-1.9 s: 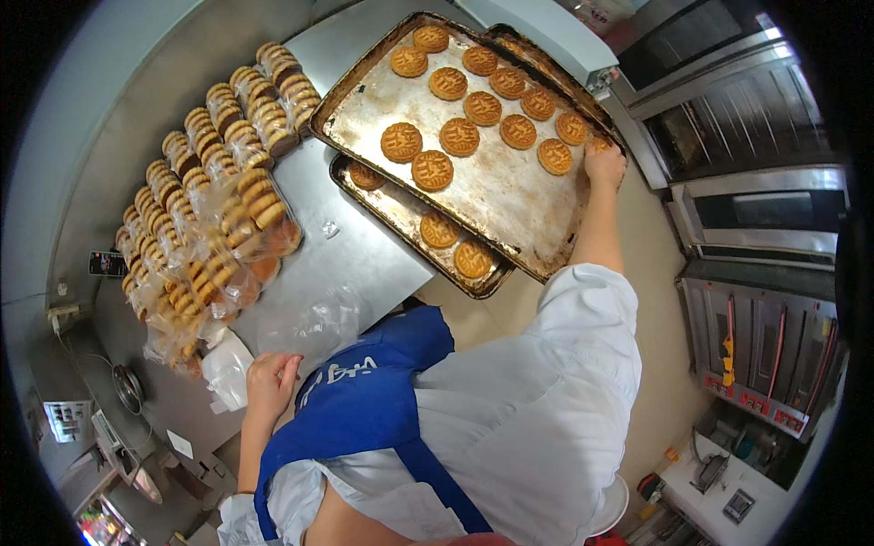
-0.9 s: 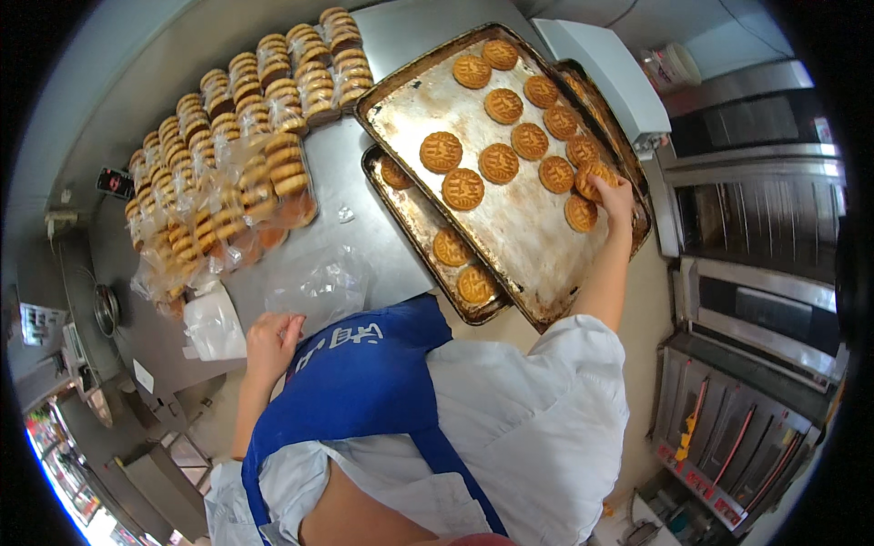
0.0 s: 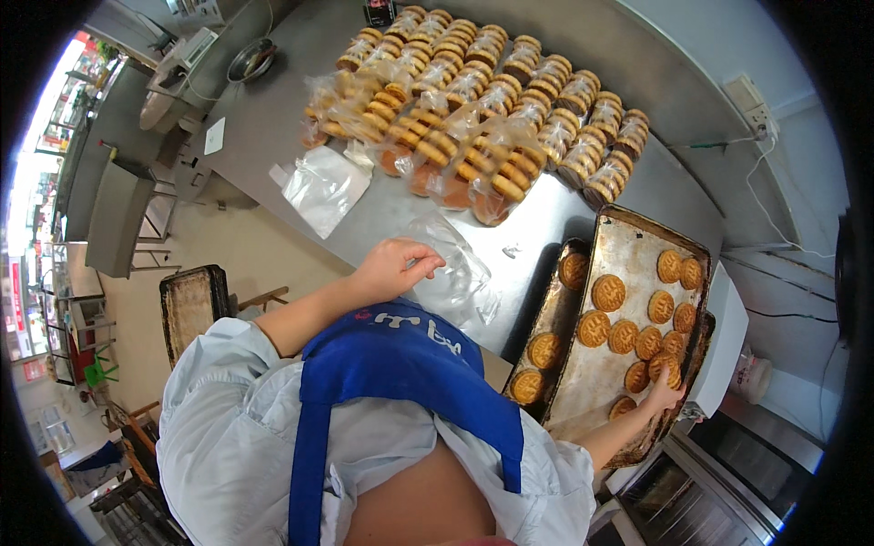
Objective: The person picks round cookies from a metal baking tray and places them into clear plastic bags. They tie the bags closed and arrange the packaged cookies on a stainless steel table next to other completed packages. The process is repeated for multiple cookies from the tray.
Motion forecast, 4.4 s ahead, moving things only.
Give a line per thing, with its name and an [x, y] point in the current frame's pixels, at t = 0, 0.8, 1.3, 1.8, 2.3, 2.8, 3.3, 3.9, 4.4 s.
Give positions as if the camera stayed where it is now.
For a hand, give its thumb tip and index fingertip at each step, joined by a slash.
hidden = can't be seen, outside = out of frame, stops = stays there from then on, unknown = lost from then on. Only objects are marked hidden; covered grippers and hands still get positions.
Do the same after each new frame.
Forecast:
clear plastic bag: [453, 272] [393, 228] [421, 254] [400, 262] [406, 281] [394, 276] [423, 262] [355, 237] [261, 109]
stack of round golden cookies: [665, 370] [416, 259] [405, 248] [399, 263] [400, 275] hidden hidden [356, 233] [263, 97]
stack of round golden cookies: [593, 328] [593, 328] [593, 328] [595, 315] [613, 300] [610, 299] [442, 283] [335, 239] [248, 122]
left hand: [435, 263]/[438, 265] [375, 246]/[379, 251] [347, 230]/[360, 238] [369, 253]/[380, 259] [372, 276]/[385, 280] [377, 272]/[389, 278] [393, 247]/[409, 255] [276, 222]/[286, 229] [209, 139]/[218, 130]
right hand: [670, 364]/[685, 385] [403, 256]/[436, 229] [373, 247]/[401, 250] [588, 308]/[612, 322] [606, 293]/[625, 294] [606, 293]/[617, 294] [426, 275]/[431, 260] [361, 247]/[373, 225] [265, 80]/[260, 73]

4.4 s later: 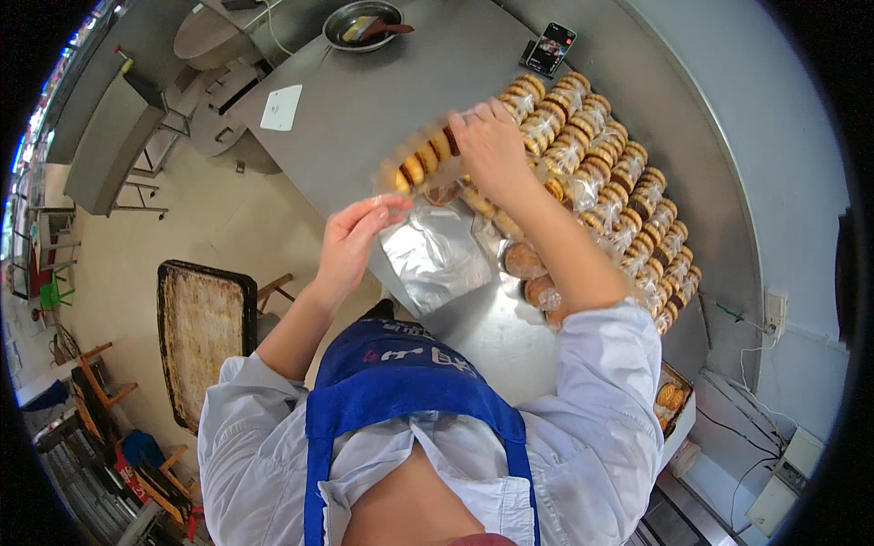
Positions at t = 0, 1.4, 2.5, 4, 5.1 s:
clear plastic bag: [426, 157] [438, 132] stops
clear plastic bag: hidden [444, 252] [535, 357] [580, 387] [574, 386]
stack of round golden cookies: [440, 146] [457, 125] [457, 125] hidden hidden
stack of round golden cookies: [408, 172] [436, 145] [436, 145] hidden hidden
stack of round golden cookies: [600, 482] [600, 482] [600, 482] [600, 482] [617, 476]
left hand: [382, 210]/[399, 201] [391, 276]/[397, 271] [518, 338]/[517, 342] [561, 361]/[579, 364] [557, 392]/[553, 381]
right hand: [470, 139]/[462, 119] [429, 278]/[436, 274] [551, 341]/[543, 325] [611, 401]/[617, 408] [617, 469]/[623, 484]

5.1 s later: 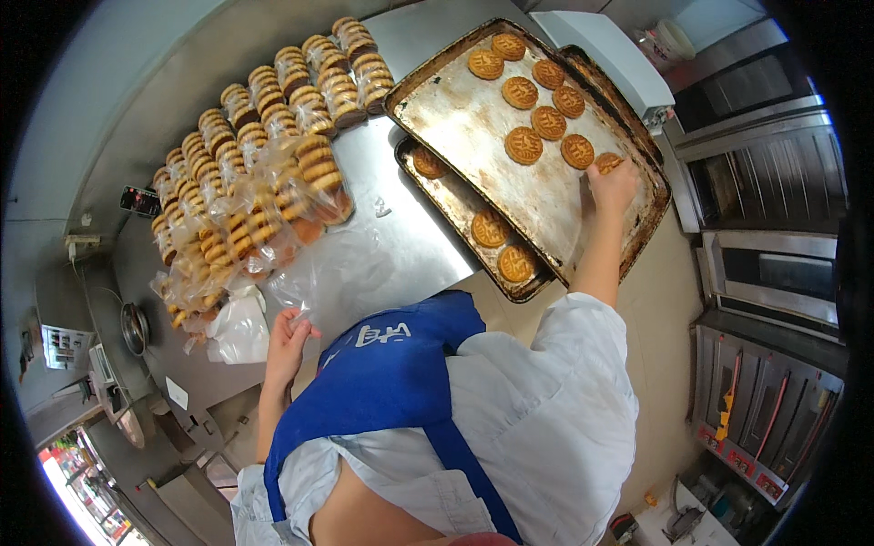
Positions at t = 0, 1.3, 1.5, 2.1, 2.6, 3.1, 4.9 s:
clear plastic bag: [332, 273] [313, 329] [309, 329] [325, 316] [282, 332] [307, 323] [314, 333]
stack of round golden cookies: [608, 165] [525, 153] [502, 152] [476, 177] [302, 308] [307, 328] hidden
stack of round golden cookies: [485, 64] [485, 64] [485, 64] [485, 64] [485, 64] [485, 64] [375, 219]
left hand: [304, 318]/[306, 309] [301, 341]/[309, 335] [298, 338]/[306, 332] [305, 328]/[313, 322] [313, 359]/[319, 356] [275, 364]/[276, 346] [298, 344]/[311, 331]
right hand: [593, 163]/[629, 157] [535, 135]/[539, 143] [500, 144]/[535, 134] [471, 179]/[509, 127] [301, 322]/[308, 271] [309, 344]/[316, 311] [365, 220]/[366, 198]

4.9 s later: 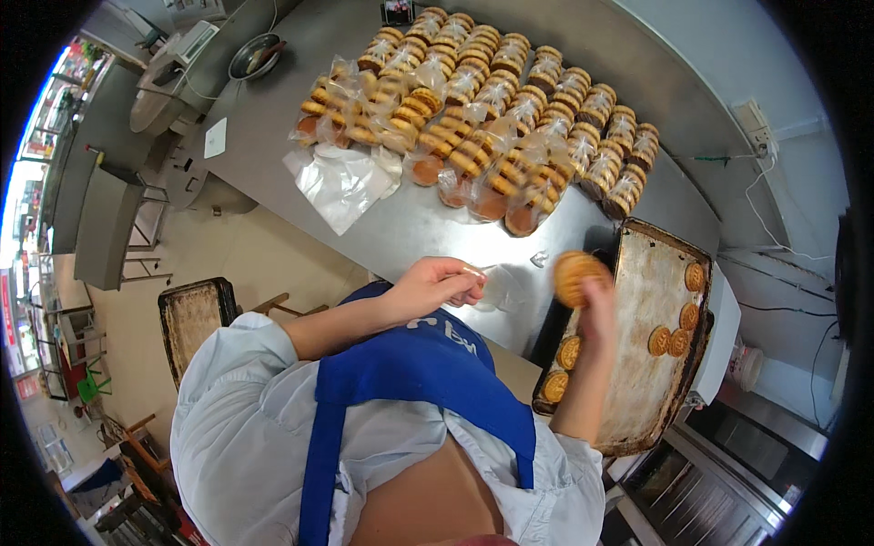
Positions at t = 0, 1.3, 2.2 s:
clear plastic bag: [489, 288] [231, 110] [281, 76]
stack of round golden cookies: hidden [235, 101] [286, 67]
stack of round golden cookies: [580, 278] [218, 119] [271, 85]
left hand: [470, 279]/[482, 283] [200, 147]/[207, 136] [265, 97]/[269, 95]
right hand: [584, 275]/[586, 260] [249, 93]/[270, 76] [368, 231]/[372, 229]

